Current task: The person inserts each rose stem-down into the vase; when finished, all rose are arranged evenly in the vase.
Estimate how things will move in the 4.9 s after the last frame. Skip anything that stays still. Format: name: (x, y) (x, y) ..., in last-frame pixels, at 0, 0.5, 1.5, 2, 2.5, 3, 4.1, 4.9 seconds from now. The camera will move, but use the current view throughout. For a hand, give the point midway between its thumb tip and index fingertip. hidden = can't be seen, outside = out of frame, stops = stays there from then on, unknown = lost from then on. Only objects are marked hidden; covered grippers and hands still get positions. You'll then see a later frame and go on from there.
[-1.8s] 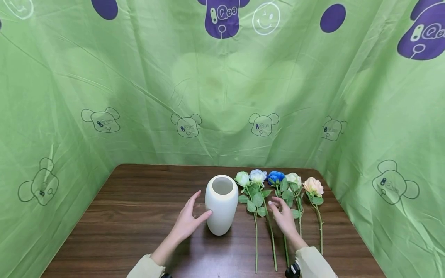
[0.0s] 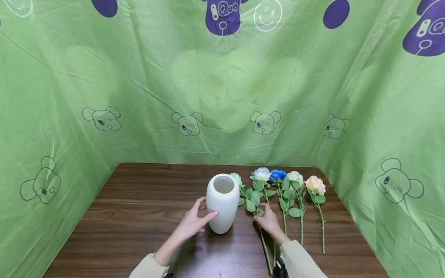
light green rose: (249, 201) (249, 201) (262, 177) (282, 158) (300, 143) (234, 145) (212, 164) (212, 164)
right hand: (256, 213) (257, 211) (260, 200) (272, 180) (278, 158) (234, 170) (244, 180) (267, 201)

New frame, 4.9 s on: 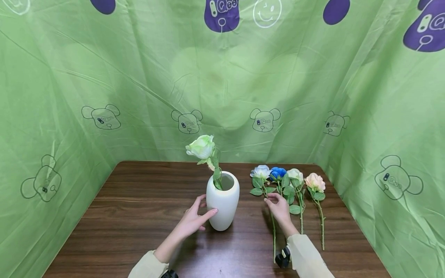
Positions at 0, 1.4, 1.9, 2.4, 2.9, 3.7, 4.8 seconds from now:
pale blue rose: (266, 196) (260, 177) (270, 155) (302, 137) (262, 123) (225, 145) (227, 158)
right hand: (266, 199) (259, 191) (266, 175) (284, 151) (251, 151) (228, 174) (264, 184)

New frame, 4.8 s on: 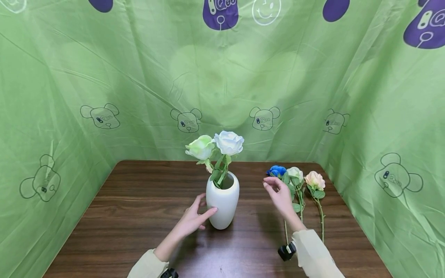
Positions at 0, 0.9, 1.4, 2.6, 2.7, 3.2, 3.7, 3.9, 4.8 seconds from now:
deep blue rose: (277, 173) (277, 173) (282, 199) (267, 182) (266, 181) (271, 165) (294, 146) (303, 137) (233, 136)
right hand: (264, 183) (286, 204) (284, 211) (268, 198) (267, 197) (267, 188) (281, 168) (286, 158) (232, 167)

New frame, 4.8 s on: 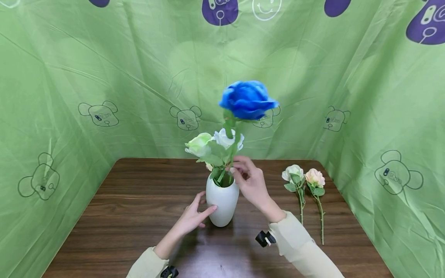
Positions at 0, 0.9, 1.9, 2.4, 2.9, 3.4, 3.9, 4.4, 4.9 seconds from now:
deep blue rose: (233, 135) (218, 164) (210, 181) (208, 180) (213, 163) (217, 166) stops
right hand: (232, 165) (226, 180) (229, 182) (213, 181) (216, 174) (218, 179) (238, 178) (261, 181) (277, 194)

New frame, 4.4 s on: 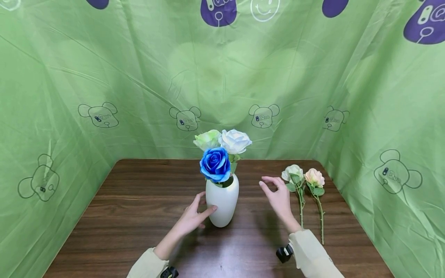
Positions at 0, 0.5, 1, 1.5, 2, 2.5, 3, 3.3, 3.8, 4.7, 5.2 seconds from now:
cream white rose: (300, 194) (300, 194) (300, 194) (298, 194) (289, 190) (291, 171) (293, 153) (296, 138) (290, 122) (244, 131) (240, 143)
right hand: (261, 182) (276, 194) (299, 201) (301, 207) (288, 199) (286, 188) (283, 175) (281, 159) (271, 147) (238, 165) (236, 181)

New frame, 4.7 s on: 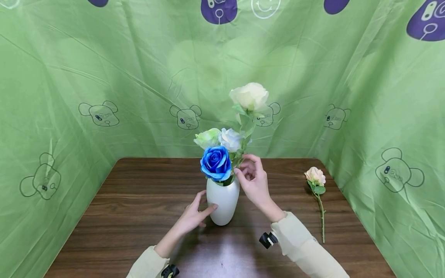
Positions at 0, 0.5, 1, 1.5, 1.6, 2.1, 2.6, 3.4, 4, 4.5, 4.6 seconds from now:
cream white rose: (244, 130) (241, 141) (240, 144) (237, 145) (237, 147) (237, 157) (241, 161) stops
right hand: (239, 164) (237, 180) (243, 167) (232, 162) (232, 166) (230, 177) (240, 180) (291, 188) (322, 203) (321, 210) (318, 210)

